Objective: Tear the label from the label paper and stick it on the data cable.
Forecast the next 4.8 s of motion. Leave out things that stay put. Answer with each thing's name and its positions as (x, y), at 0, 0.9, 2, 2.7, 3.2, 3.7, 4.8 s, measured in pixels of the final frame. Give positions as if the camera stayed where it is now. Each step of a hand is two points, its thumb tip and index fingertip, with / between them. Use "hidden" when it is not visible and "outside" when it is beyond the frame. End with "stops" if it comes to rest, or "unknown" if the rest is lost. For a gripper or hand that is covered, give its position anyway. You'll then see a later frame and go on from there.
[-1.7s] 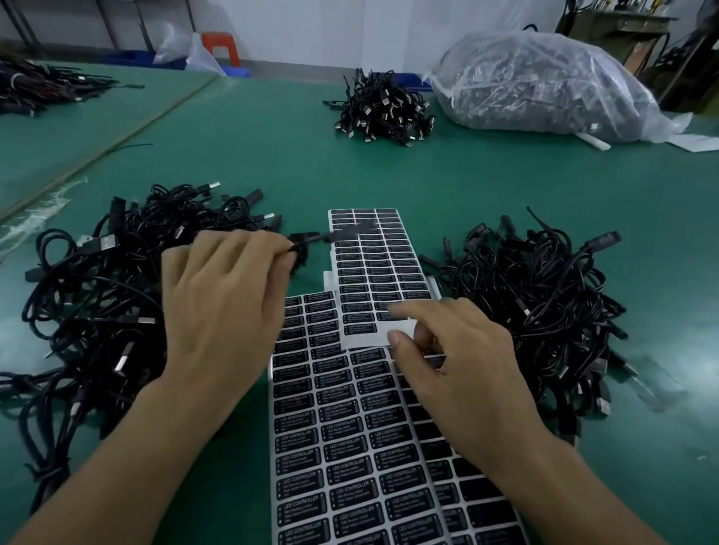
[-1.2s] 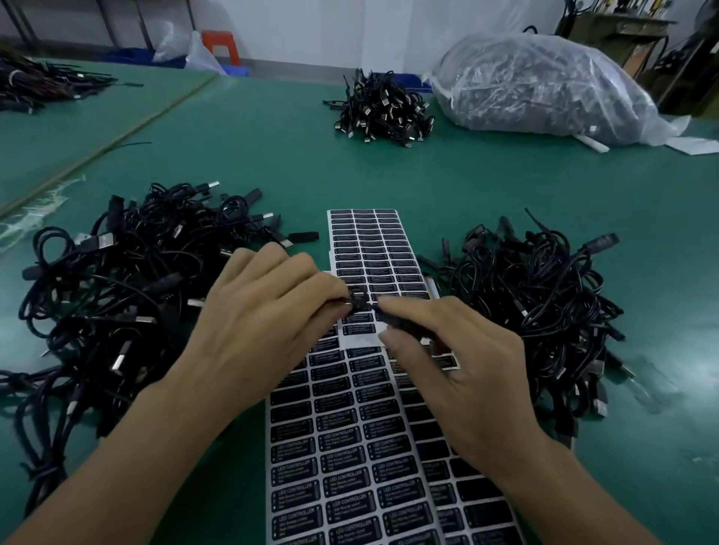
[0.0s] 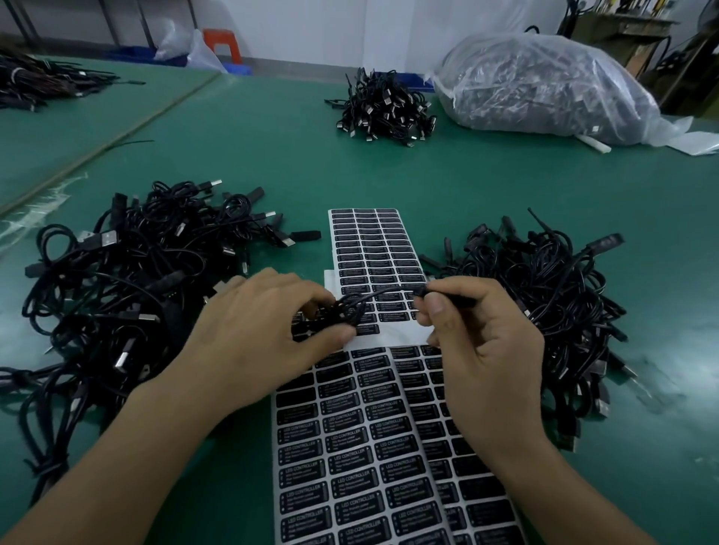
black USB data cable: (348, 306) (320, 296) (379, 310) (347, 293) (352, 309) (347, 311) (331, 296)
narrow sheet of black labels: (376, 273) (376, 273) (376, 273) (369, 269) (370, 253) (382, 256) (378, 261)
left hand: (359, 318)/(340, 302) (323, 294)/(268, 307) (371, 312)/(360, 325) (384, 333)/(339, 325) (396, 351)/(341, 340) (393, 348)/(345, 335) (373, 337)/(325, 330)
right hand: (436, 296)/(428, 284) (421, 300)/(408, 294) (390, 324)/(408, 282) (388, 327)/(411, 274) (383, 325)/(406, 251) (398, 331)/(404, 263) (386, 329)/(399, 264)

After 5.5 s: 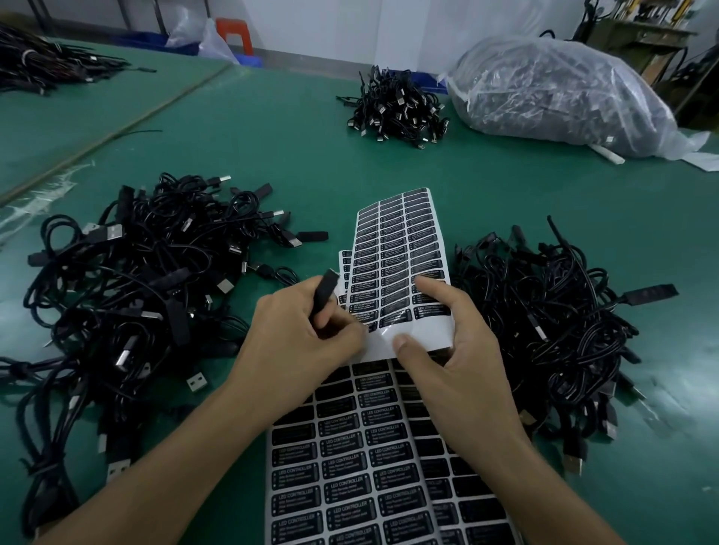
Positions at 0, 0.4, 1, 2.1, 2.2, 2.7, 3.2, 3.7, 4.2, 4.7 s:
black USB data cable: (324, 292) (292, 274) (319, 290) (319, 290) (319, 290) (332, 299) (330, 296) (329, 287) (327, 286) (321, 283)
small black label: (370, 327) (351, 321) (375, 340) (379, 332) (373, 332) (372, 348) (379, 342) (394, 317) (386, 320) (392, 338)
left hand: (359, 327)/(322, 322) (330, 307)/(296, 309) (359, 322)/(315, 318) (367, 315)/(316, 319) (360, 318)/(317, 316) (355, 323)/(331, 327) (373, 317)/(328, 326) (385, 325)/(330, 317) (380, 327)/(334, 318) (382, 320)/(331, 317)
right hand: (396, 338)/(412, 277) (393, 353)/(402, 305) (367, 347)/(379, 331) (392, 336)/(389, 338) (384, 343)/(384, 340) (391, 338)/(380, 326) (387, 346)/(389, 362) (409, 314)/(399, 325) (405, 317)/(392, 321) (403, 333)/(404, 351)

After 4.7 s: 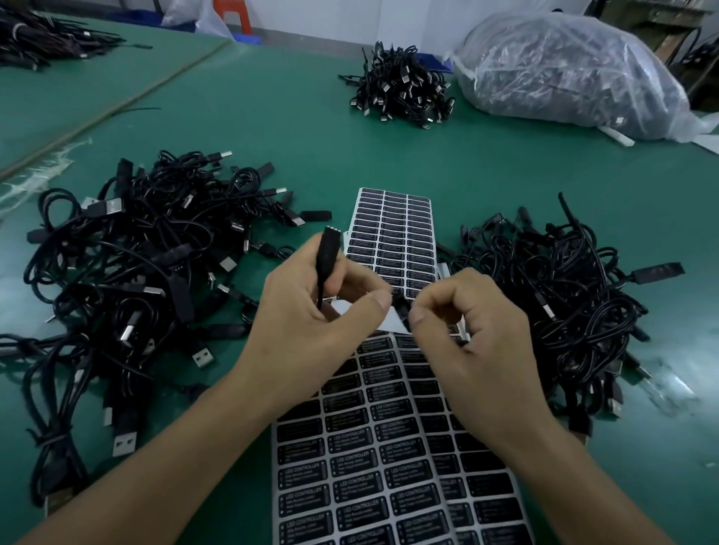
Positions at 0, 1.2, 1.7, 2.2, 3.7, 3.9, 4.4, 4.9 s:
black USB data cable: (327, 256) (303, 244) (308, 244) (377, 277) (400, 285) stops
small black label: (402, 306) (401, 285) (408, 285) (444, 260) (411, 283) stops
left hand: (390, 294)/(337, 291) (382, 283)/(319, 272) (390, 286)/(323, 274) (377, 288)/(380, 326) (393, 310)/(408, 277) (397, 315)/(417, 276) (395, 314)/(411, 273) (399, 313)/(416, 277)
right hand: (410, 309)/(410, 327) (399, 307)/(394, 303) (403, 295)/(396, 309) (432, 277)/(435, 282) (409, 292)/(401, 305) (409, 296)/(400, 315) stops

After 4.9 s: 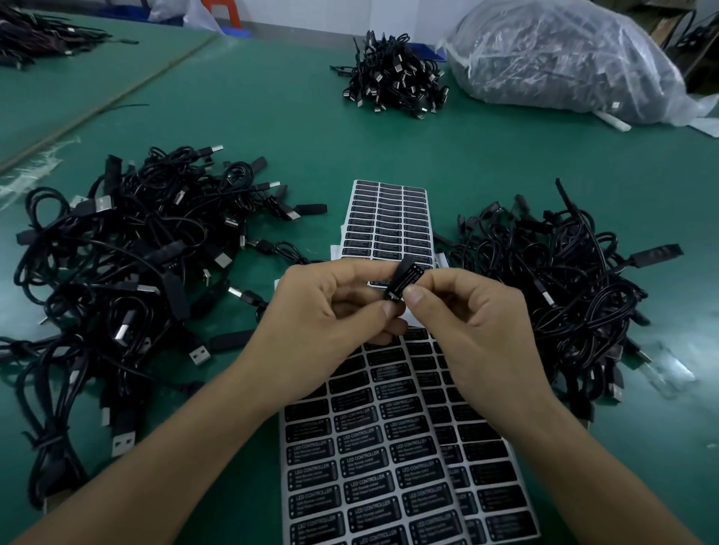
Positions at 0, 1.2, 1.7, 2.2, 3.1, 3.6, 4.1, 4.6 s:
black USB data cable: (398, 280) (401, 284) (404, 280) (400, 282) (381, 287) (375, 290) (368, 294) (429, 290)
small black label: (407, 279) (407, 279) (408, 278) (402, 280) (387, 284) (329, 254) (247, 212) (376, 158)
left hand: (398, 305)/(414, 268) (400, 309)/(409, 271) (397, 300)/(402, 276) (387, 297)/(403, 284) (396, 282)/(386, 278) unknown
right hand: (405, 288)/(397, 306) (403, 289)/(400, 305) (402, 291)/(399, 304) (400, 290)/(414, 311) (423, 272)/(397, 269) (369, 323)/(356, 285) (392, 292)/(397, 233) (437, 265)/(441, 218)

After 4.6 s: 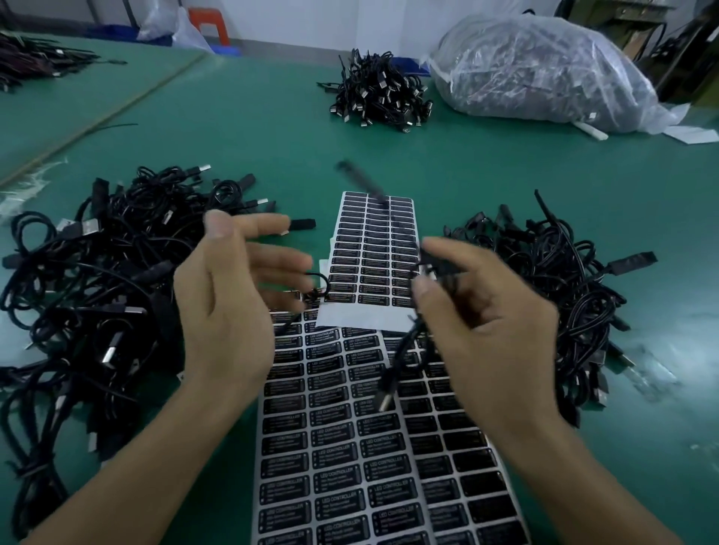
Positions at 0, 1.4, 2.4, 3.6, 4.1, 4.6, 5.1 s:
narrow sheet of black labels: (375, 255) (375, 255) (375, 255) (375, 255) (376, 241) (357, 261) (351, 263)
black USB data cable: hidden (352, 274) (343, 275) (329, 396) stops
left hand: (223, 217)/(286, 231) (336, 299)/(364, 260) (335, 276)/(322, 272) (327, 264)/(335, 292) (390, 331)/(345, 298) (400, 334)/(332, 302) (392, 339)/(337, 299)
right hand: (420, 279)/(422, 233) (396, 295)/(415, 249) (392, 314)/(390, 287) (380, 316)/(412, 272) (385, 307)/(401, 279) (394, 314)/(374, 280) (419, 290)/(418, 260)

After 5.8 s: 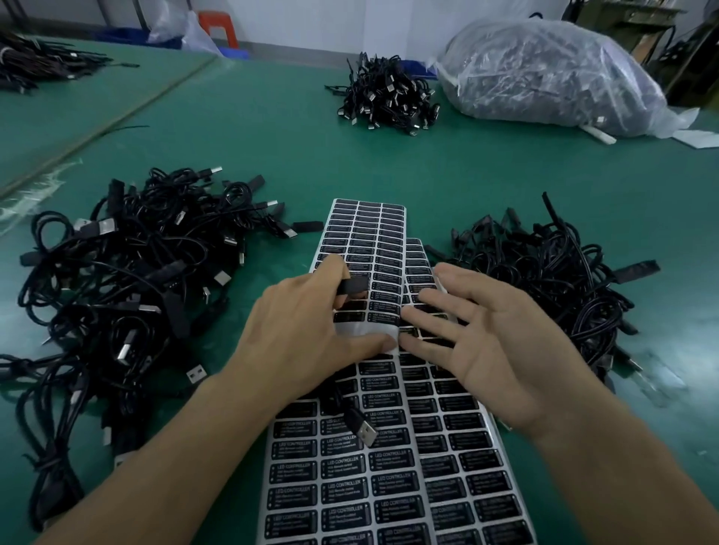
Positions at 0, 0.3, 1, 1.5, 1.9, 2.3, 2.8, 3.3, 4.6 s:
black USB data cable: (334, 398) (335, 400) (333, 409) (332, 410) (321, 405) (319, 412) (322, 426) stops
small black label: (383, 319) (383, 319) (383, 319) (378, 314) (366, 307) (370, 306) (384, 307) (391, 297) (405, 274)
left hand: (403, 342)/(342, 304) (410, 331)/(351, 294) (384, 326)/(371, 308) (383, 317)/(361, 310) (355, 292)/(316, 300) (357, 292)/(308, 297) (376, 296)/(327, 303) (373, 308)/(332, 299) (388, 306)/(395, 291)
right hand: (431, 279)/(427, 263) (406, 299)/(404, 277) (394, 315)/(380, 325) (386, 318)/(381, 345) (386, 325)/(390, 355) (369, 318)/(405, 334) (371, 312)/(375, 329) (391, 298)/(384, 314) (408, 282)/(401, 281)

